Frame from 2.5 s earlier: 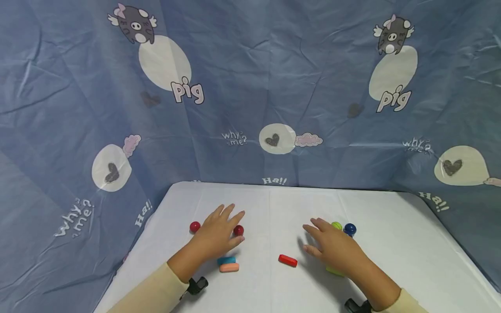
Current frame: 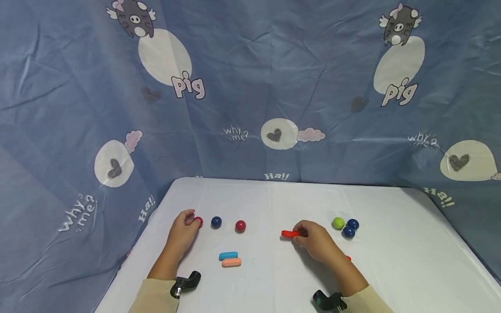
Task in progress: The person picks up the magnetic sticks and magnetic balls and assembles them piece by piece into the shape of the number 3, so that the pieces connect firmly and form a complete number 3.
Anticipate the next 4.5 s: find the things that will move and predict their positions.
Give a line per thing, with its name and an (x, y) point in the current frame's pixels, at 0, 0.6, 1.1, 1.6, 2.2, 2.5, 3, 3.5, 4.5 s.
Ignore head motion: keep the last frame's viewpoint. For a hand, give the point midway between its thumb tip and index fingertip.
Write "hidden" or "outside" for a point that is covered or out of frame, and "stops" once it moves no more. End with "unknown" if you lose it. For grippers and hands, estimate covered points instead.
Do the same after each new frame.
red magnetic ball: (197, 223) (197, 222) (198, 223) (207, 222) (226, 222) (241, 224) (267, 229) (271, 232) (274, 231)
left hand: (191, 215) (194, 218) (195, 221) (204, 220) (221, 221) (238, 223) (264, 228) (269, 231) (272, 231)

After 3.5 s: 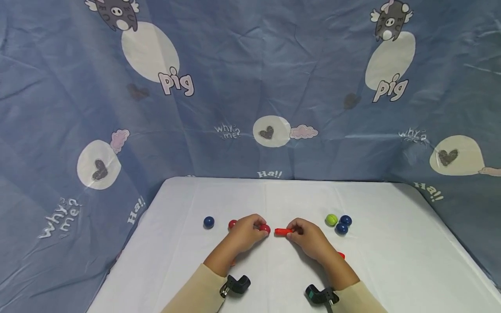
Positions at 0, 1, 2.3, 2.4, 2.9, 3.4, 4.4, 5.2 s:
right hand: (282, 233) (282, 233) (322, 210) (328, 211) (343, 223) (344, 223) (346, 225) (348, 218)

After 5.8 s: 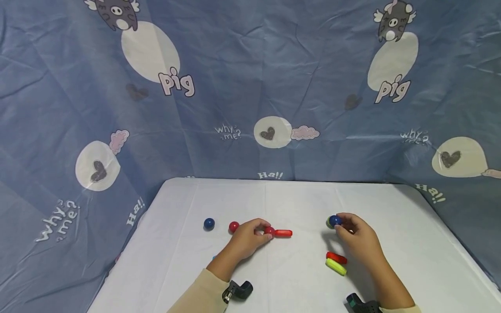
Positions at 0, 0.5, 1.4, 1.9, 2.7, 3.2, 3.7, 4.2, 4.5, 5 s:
dark blue magnetic ball: (335, 221) (316, 225) (299, 229) stops
right hand: (330, 221) (311, 225) (294, 229) (292, 229) (293, 230) (298, 223) (303, 219) (313, 226) (318, 238) (326, 251)

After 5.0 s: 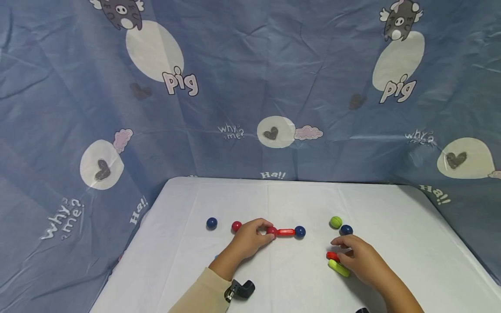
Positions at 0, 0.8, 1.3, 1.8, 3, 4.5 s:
red magnetic stick: (334, 256) (336, 256) (335, 256) (334, 253) (325, 239) (313, 232)
right hand: (330, 252) (330, 259) (330, 257) (329, 255) (320, 239) (308, 232)

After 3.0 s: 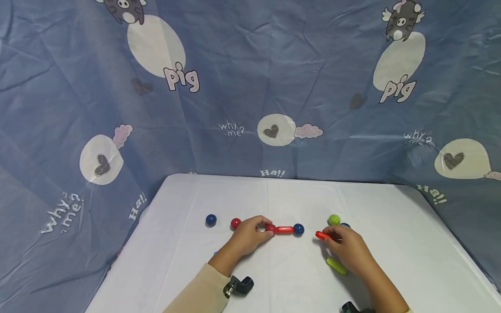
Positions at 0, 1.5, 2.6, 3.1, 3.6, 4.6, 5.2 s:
red magnetic stick: (323, 237) (311, 229) (304, 219) (300, 220) stops
right hand: (318, 237) (306, 229) (299, 217) stops

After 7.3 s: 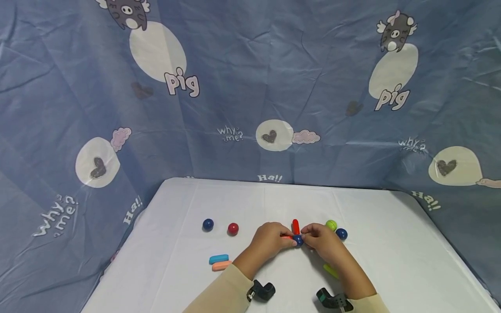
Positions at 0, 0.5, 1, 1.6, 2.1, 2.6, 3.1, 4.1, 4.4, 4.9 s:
dark blue magnetic ball: (341, 234) (341, 234) (341, 234) (342, 234) (342, 234) (343, 233) (343, 230) (310, 209) (300, 208) (295, 214)
right hand: (297, 237) (304, 231) (316, 251) (336, 230) (336, 232) (337, 231) (339, 229) (305, 207) (295, 206) (290, 212)

